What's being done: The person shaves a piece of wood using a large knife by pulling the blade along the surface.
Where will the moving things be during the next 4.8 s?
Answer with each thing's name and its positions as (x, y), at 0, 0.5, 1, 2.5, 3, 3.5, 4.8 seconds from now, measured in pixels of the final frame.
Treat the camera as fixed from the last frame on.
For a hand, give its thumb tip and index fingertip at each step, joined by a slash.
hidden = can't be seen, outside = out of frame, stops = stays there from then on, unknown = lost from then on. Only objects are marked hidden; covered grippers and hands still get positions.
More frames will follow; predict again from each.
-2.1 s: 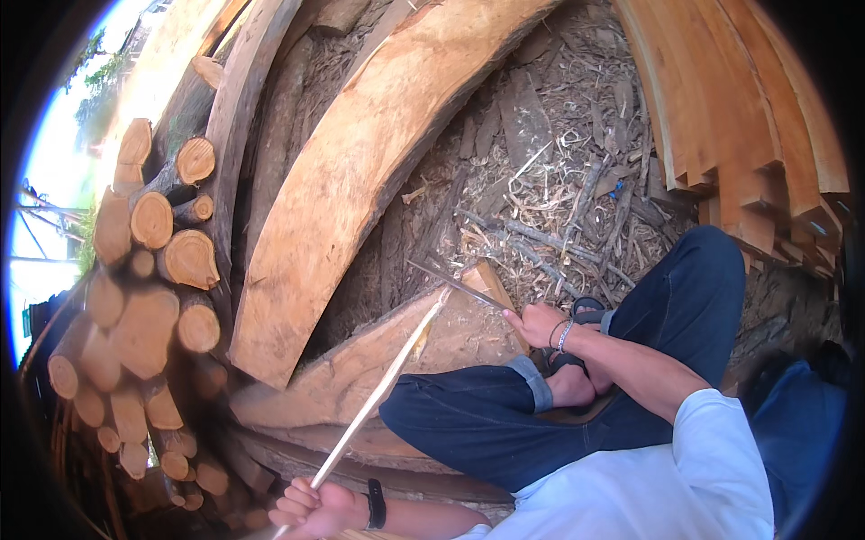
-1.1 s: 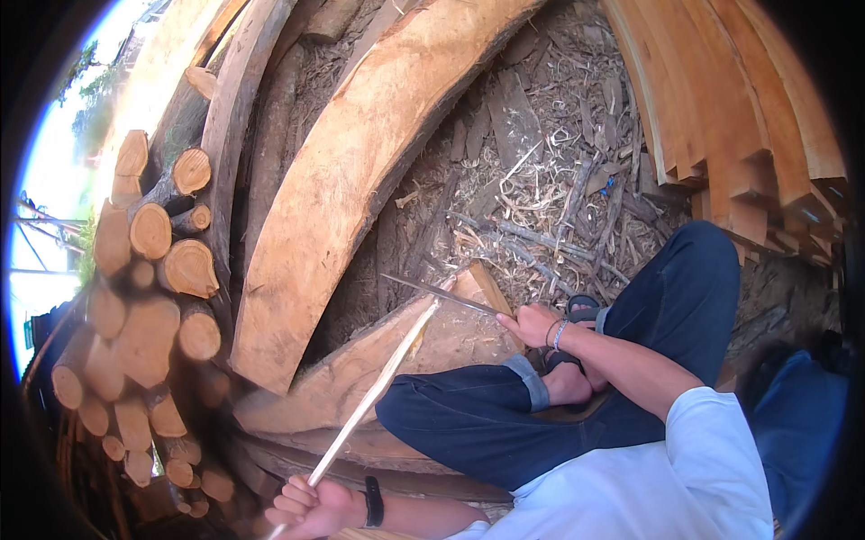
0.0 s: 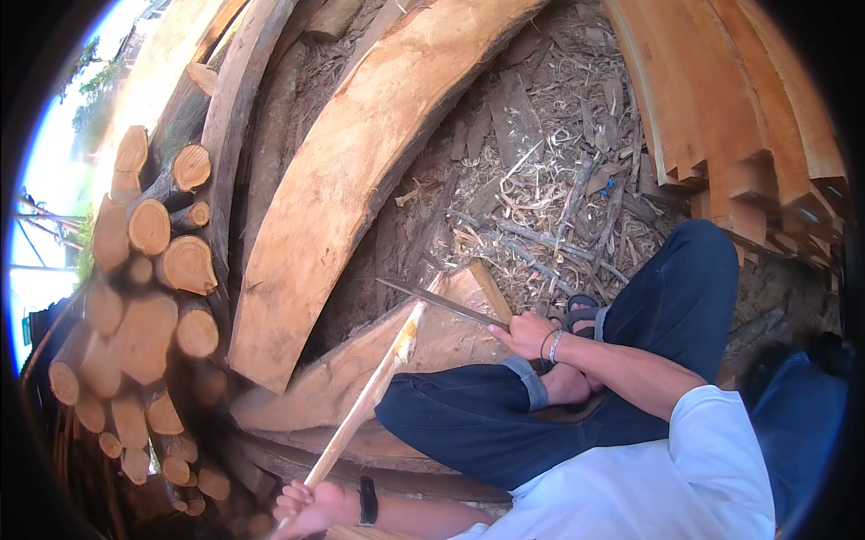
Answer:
large knife: (457, 308) (457, 315) (455, 327) (463, 313) (469, 303) (464, 314) (456, 334)
long pointed wooden stick: (359, 409) (371, 423) (390, 419) stops
left hand: (271, 539)/(296, 516) (309, 507)/(333, 493) (356, 460)/(386, 450) (362, 455)/(383, 456) stops
right hand: (490, 328)/(522, 342) (492, 329)/(525, 343) (496, 337)/(527, 342) (501, 330)/(526, 333) (507, 317)/(532, 323) (499, 326)/(528, 334) (494, 342)/(521, 347)

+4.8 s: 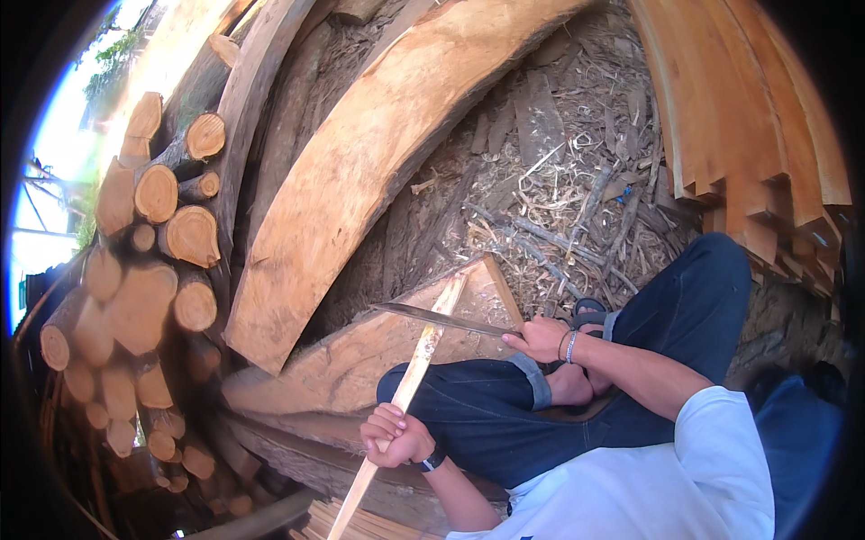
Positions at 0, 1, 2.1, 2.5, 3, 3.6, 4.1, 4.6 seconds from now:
large knife: (466, 325) (474, 303) (482, 295) (487, 288) (456, 313) (467, 298) (476, 298) (460, 307)
long pointed wooden stick: (400, 402) (403, 400) (403, 395) (398, 393) (371, 385) (369, 381) (374, 382) (359, 378)
left hand: (363, 437)/(387, 439) (380, 439)/(392, 438) (385, 435)/(391, 435) (372, 434)/(383, 434) (340, 414)/(356, 417) (341, 404)/(359, 411) (355, 402)/(368, 408) (341, 380)/(358, 391)
right hand: (504, 336)/(530, 344) (512, 323)/(533, 335) (515, 314)/(539, 330) (517, 310)/(539, 328) (497, 333)/(520, 346) (500, 326)/(524, 340) (508, 323)/(532, 341) (496, 330)/(520, 347)

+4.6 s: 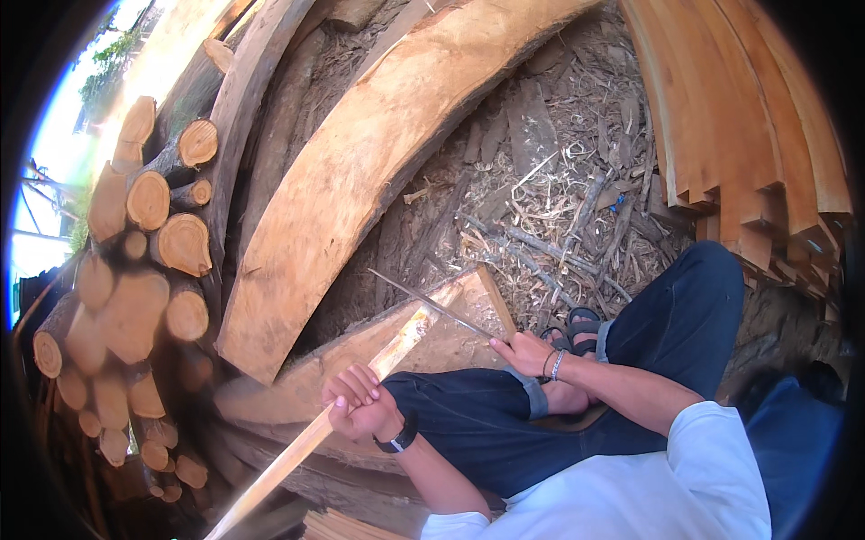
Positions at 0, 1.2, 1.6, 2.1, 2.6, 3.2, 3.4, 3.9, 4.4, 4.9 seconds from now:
large knife: (454, 317) (461, 316) (469, 304) (498, 276) (485, 254) (484, 230) (497, 226) (481, 295) (473, 321) (468, 325)
long pointed wooden stick: (354, 391) (317, 384) (334, 414) (310, 389) (312, 398) (325, 405) (328, 409) (360, 420) (389, 416) (395, 413)
left hand: (337, 394)/(353, 405) (279, 377)/(303, 390) (303, 410)/(325, 416) (293, 382)/(314, 381) (285, 398)/(313, 394) (286, 406)/(313, 401) (293, 411)/(317, 407) (329, 423)/(358, 427) (361, 449)/(381, 450) (363, 456)/(382, 455)
right hand: (491, 341)/(515, 357) (496, 341)/(526, 352) (503, 339)/(526, 340) (544, 321)/(560, 314) (557, 289)/(568, 269) (562, 273)/(572, 262) (558, 277)/(570, 274) (522, 317)/(552, 336) (512, 334)/(540, 352) (509, 334)/(540, 351)

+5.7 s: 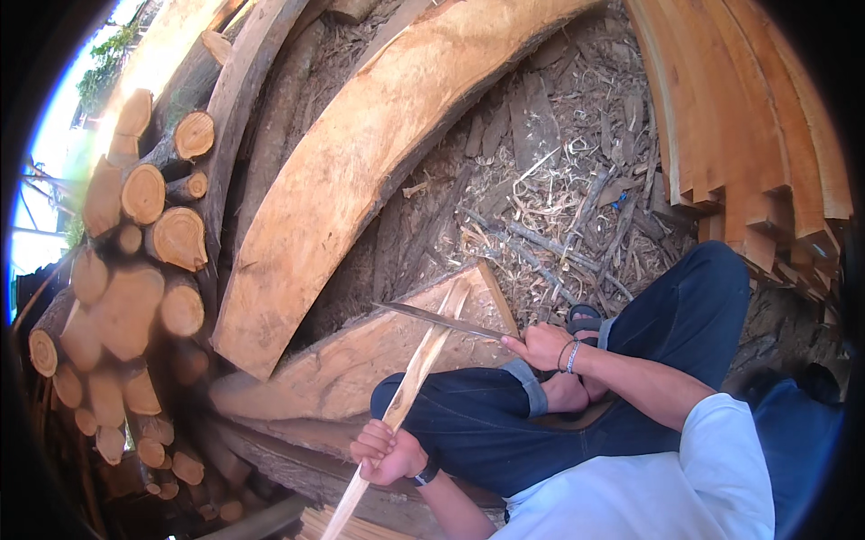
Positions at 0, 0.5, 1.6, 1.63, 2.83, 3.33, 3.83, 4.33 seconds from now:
large knife: (468, 328) (459, 332) (437, 364) (437, 364) (433, 377) (448, 349) (443, 351) (438, 357)
right hand: (503, 343)/(534, 355) (502, 344)/(534, 356) (484, 374)/(519, 379) (484, 374)/(519, 377) (480, 389)/(509, 384) (489, 360)/(526, 369) (487, 368)/(521, 379) (486, 372)/(519, 379)

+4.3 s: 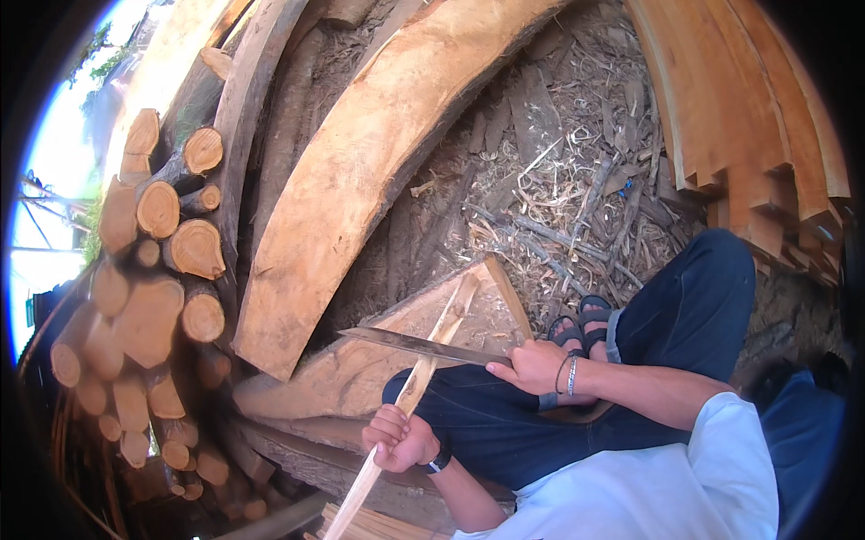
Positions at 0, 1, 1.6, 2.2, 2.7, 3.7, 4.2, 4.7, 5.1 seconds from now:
large knife: (446, 351) (446, 352) (463, 323) (456, 334) (452, 341) (467, 318) (474, 311) (464, 327) (477, 311)
right hand: (491, 365)/(526, 372) (493, 362)/(524, 364) (502, 339)/(534, 349) (495, 354)/(527, 362) (494, 358)/(526, 365) (502, 330)/(535, 345) (504, 324)/(532, 355) (507, 337)/(539, 346) (510, 330)/(539, 345)

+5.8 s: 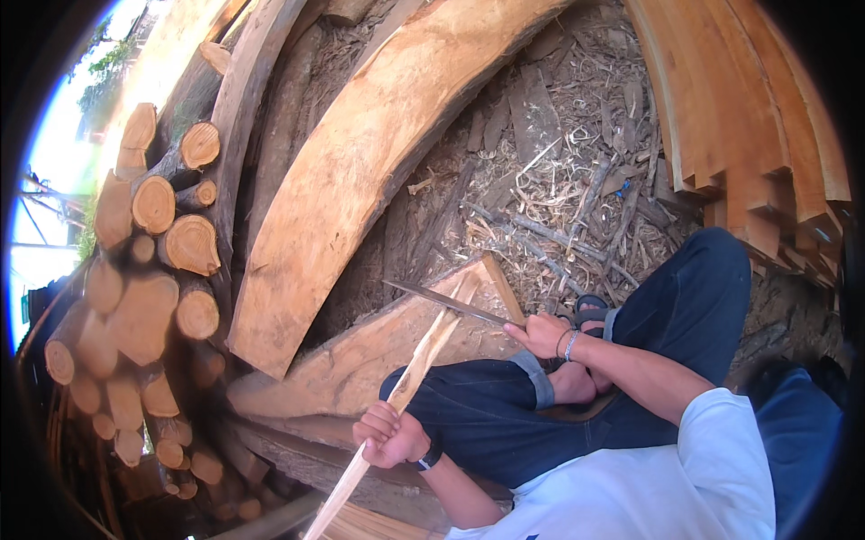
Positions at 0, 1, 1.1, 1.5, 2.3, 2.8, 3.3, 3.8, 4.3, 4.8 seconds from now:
large knife: (469, 310) (474, 309) (475, 311) (470, 312) (470, 311) (483, 296) (473, 303) (486, 292) stops
right hand: (506, 326)/(536, 344) (508, 330)/(539, 342) (505, 331)/(536, 345) (502, 334)/(531, 347) (510, 326)/(538, 341) (513, 321)/(542, 338) (508, 326)/(537, 343) (520, 313)/(547, 332) (517, 314)/(543, 334) (522, 312)/(548, 329)

